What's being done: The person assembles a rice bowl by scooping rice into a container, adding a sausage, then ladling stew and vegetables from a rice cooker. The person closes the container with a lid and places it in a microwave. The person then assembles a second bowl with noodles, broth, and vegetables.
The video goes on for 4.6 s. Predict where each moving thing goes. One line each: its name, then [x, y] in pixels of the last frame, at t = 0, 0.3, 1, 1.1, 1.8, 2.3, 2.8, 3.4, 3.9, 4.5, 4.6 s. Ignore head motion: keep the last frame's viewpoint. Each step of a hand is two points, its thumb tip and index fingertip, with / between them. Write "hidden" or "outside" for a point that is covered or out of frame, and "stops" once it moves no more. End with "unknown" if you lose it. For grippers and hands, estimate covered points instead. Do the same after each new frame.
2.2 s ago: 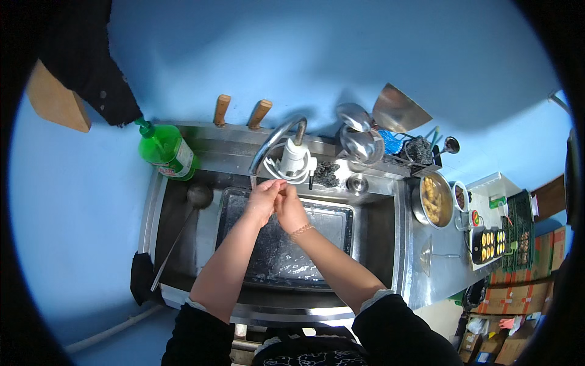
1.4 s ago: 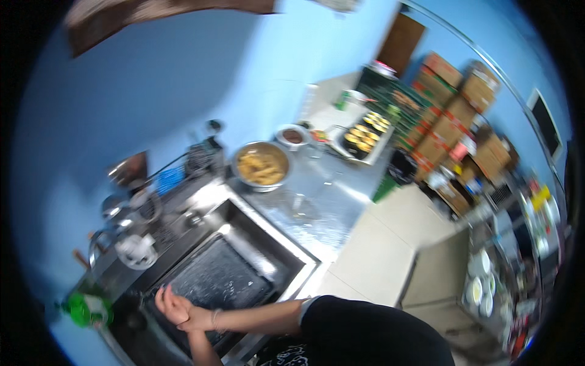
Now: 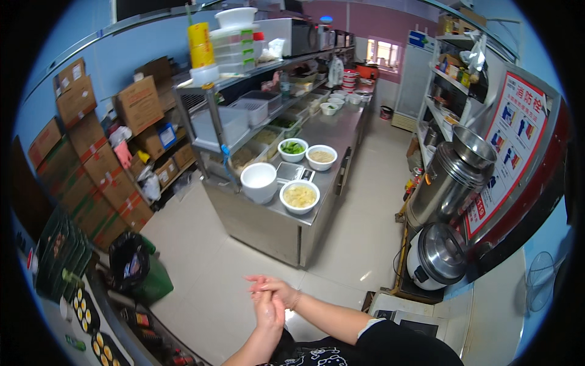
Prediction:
left hand: [268, 289]/[267, 282] [324, 272]/[331, 263] [363, 209]/[371, 203] [361, 205]/[367, 197] [372, 152]/[373, 148] [364, 128]/[365, 126] [386, 100]/[386, 99] [399, 108]/[401, 106] [389, 94]/[389, 92] [378, 91]/[377, 87] [376, 92]/[374, 88]
right hand: [260, 284]/[249, 281] [317, 247]/[313, 253] [389, 205]/[383, 203] [384, 199]/[380, 198] [408, 88]/[409, 81] [400, 108]/[395, 109] [383, 99]/[381, 97] [416, 96]/[414, 98] [398, 107]/[396, 107] [400, 107]/[399, 106] [396, 101]/[394, 99]

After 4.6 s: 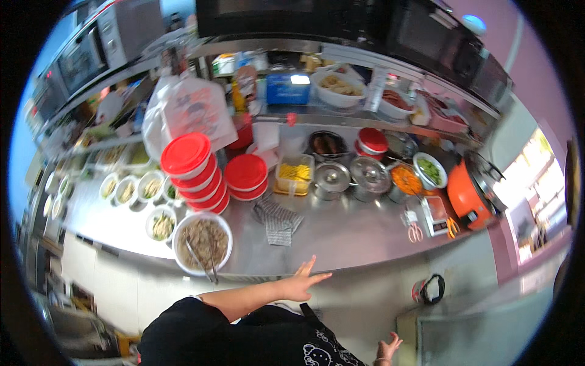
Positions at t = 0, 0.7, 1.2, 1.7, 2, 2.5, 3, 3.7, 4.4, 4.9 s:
red plastic container lid: [246, 171] [246, 171] [255, 185] [369, 229] [376, 227] [323, 230] stops
white plastic bowl of rice: [248, 189] [249, 191] [253, 197] [368, 236] [376, 233] [374, 227] [372, 229] [387, 204] [392, 196] [393, 196]
steel broth ladle: hidden hidden hidden hidden hidden [412, 147] [412, 147] [409, 146] [398, 148] [396, 144]
left hand: [303, 290]/[328, 276] [236, 196]/[240, 198] [245, 210]/[244, 211] [351, 241]/[350, 241] [357, 235]/[351, 221] [326, 257]/[326, 253] [350, 247]/[351, 250] [372, 228]/[373, 227] [379, 221]/[378, 218] [379, 221]/[378, 217]
right hand: [383, 343]/[393, 332] [385, 261]/[382, 258] [386, 244]/[381, 243] [379, 231]/[380, 219] [389, 228]/[384, 223] [392, 220]/[388, 215] [391, 163]/[390, 155] [415, 147]/[414, 151] [408, 160]/[405, 157] [408, 154]/[405, 153]

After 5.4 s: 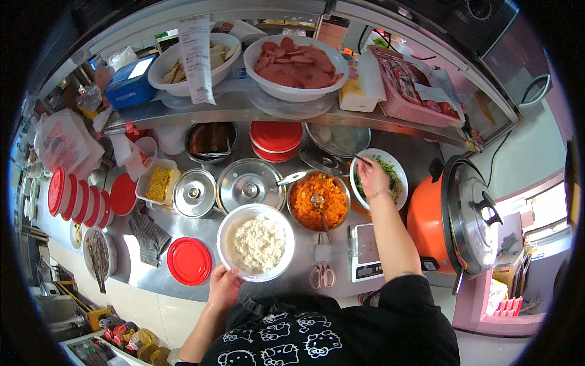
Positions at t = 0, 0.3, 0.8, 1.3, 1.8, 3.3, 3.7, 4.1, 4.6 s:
white plastic bowl of rice: [256, 242] [256, 229] [249, 229] [253, 235] [250, 237] [257, 231] [248, 226] stops
steel broth ladle: [326, 136] [312, 168] [257, 230] [235, 249] [258, 227] [241, 246] [263, 219] [268, 211] [278, 200]
left hand: [235, 268]/[239, 259] [239, 254]/[242, 244] [232, 255]/[236, 245] [237, 261]/[238, 252] [235, 262]/[238, 253] [240, 255]/[242, 247] [230, 251]/[234, 243] [233, 250]/[237, 242] [236, 251]/[238, 242]
right hand: [372, 159]/[364, 158] [397, 217]/[385, 209] [353, 291]/[346, 277] [343, 267]/[328, 265] [360, 247]/[342, 246] [351, 249]/[335, 249] [350, 280]/[346, 272] [350, 277]/[343, 267] [380, 235]/[369, 232]

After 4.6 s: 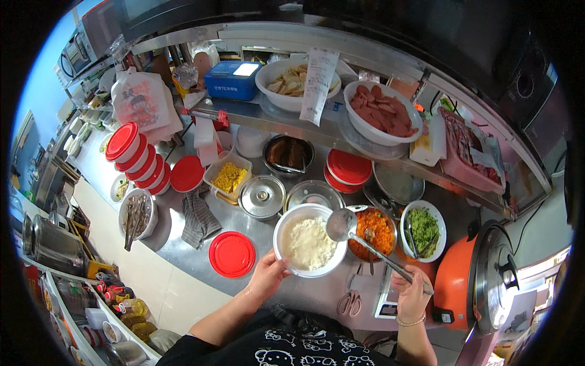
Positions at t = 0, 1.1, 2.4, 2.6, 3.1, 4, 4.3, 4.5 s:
white plastic bowl of rice: [310, 241] [237, 265] [103, 364] outside outside [86, 344] [85, 324] [91, 312]
steel broth ladle: [341, 224] [398, 189] hidden hidden hidden hidden hidden hidden
light brown sausage: hidden hidden hidden hidden hidden [80, 339] [77, 319] [81, 307]
left hand: [286, 259]/[290, 252] [222, 289]/[223, 273] outside outside outside [103, 356]/[102, 352] [100, 339]/[97, 331] [105, 328]/[101, 317]
right hand: [416, 274]/[408, 269] [382, 240]/[381, 236] unknown

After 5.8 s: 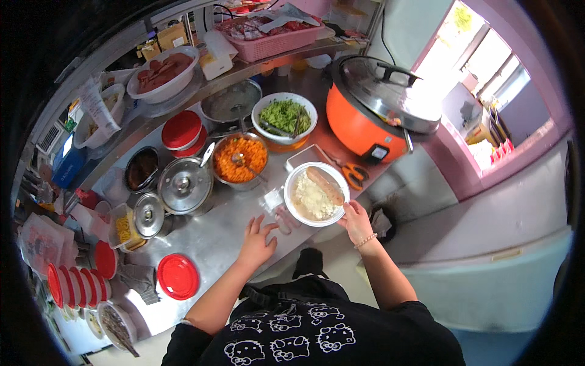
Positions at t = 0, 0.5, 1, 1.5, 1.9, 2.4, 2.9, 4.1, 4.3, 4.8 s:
white plastic bowl of rice: [316, 194] [317, 165] stops
light brown sausage: [325, 185] [320, 158] stops
steel rice cooker lid with black handle: [388, 91] [388, 91] [388, 91] [388, 91] [387, 93] [456, 95] [459, 139] hidden hidden [459, 125]
long steel stew ladle: [408, 141] [408, 141] [408, 141] [408, 141] [408, 141] [401, 133] [397, 134] [396, 132] [396, 132] [403, 153]
left hand: [275, 241]/[274, 223] [264, 242]/[253, 227] [287, 248]/[288, 238] [304, 236]/[307, 231] [349, 196]/[351, 193] [360, 184]/[363, 183] [360, 177]/[363, 177] [369, 176]/[369, 174] [384, 170]/[381, 164] [416, 172]/[400, 162]
right hand: [345, 203]/[339, 202] [336, 170]/[331, 172] [337, 200]/[328, 192] [422, 93]/[414, 86] [388, 75]/[381, 63] [466, 86]/[461, 73] [471, 126]/[471, 118] [405, 126]/[399, 119] [437, 109]/[432, 102] [385, 128]/[378, 124]

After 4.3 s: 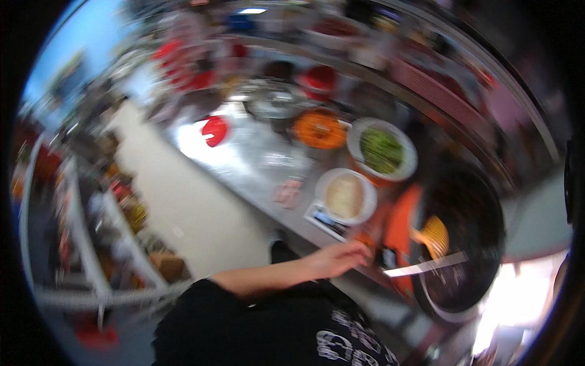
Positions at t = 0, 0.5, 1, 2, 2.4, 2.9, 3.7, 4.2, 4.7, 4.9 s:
yellow slotted spoon: [434, 236] [438, 233] [459, 252] [448, 244] [449, 239] [458, 232] [442, 250] [439, 255] [442, 261] [447, 261]
long steel stew ladle: [422, 267] [398, 283] [415, 288] stops
left hand: [362, 261]/[369, 257] [371, 302]/[382, 281] [325, 256]/[334, 252] [311, 243]/[318, 241] [309, 236]/[316, 236] [306, 235]/[312, 235] [302, 230]/[308, 231] [299, 222]/[304, 225] [295, 213]/[300, 216] [294, 212]/[298, 215]
right hand: [476, 310]/[483, 300] [410, 238]/[413, 230] [485, 286]/[482, 279] [459, 274]/[454, 286] [461, 283]/[452, 294] [465, 290]/[455, 296] [443, 307]/[432, 314] [438, 314]/[430, 313] [434, 317]/[425, 317] [439, 319]/[433, 317]

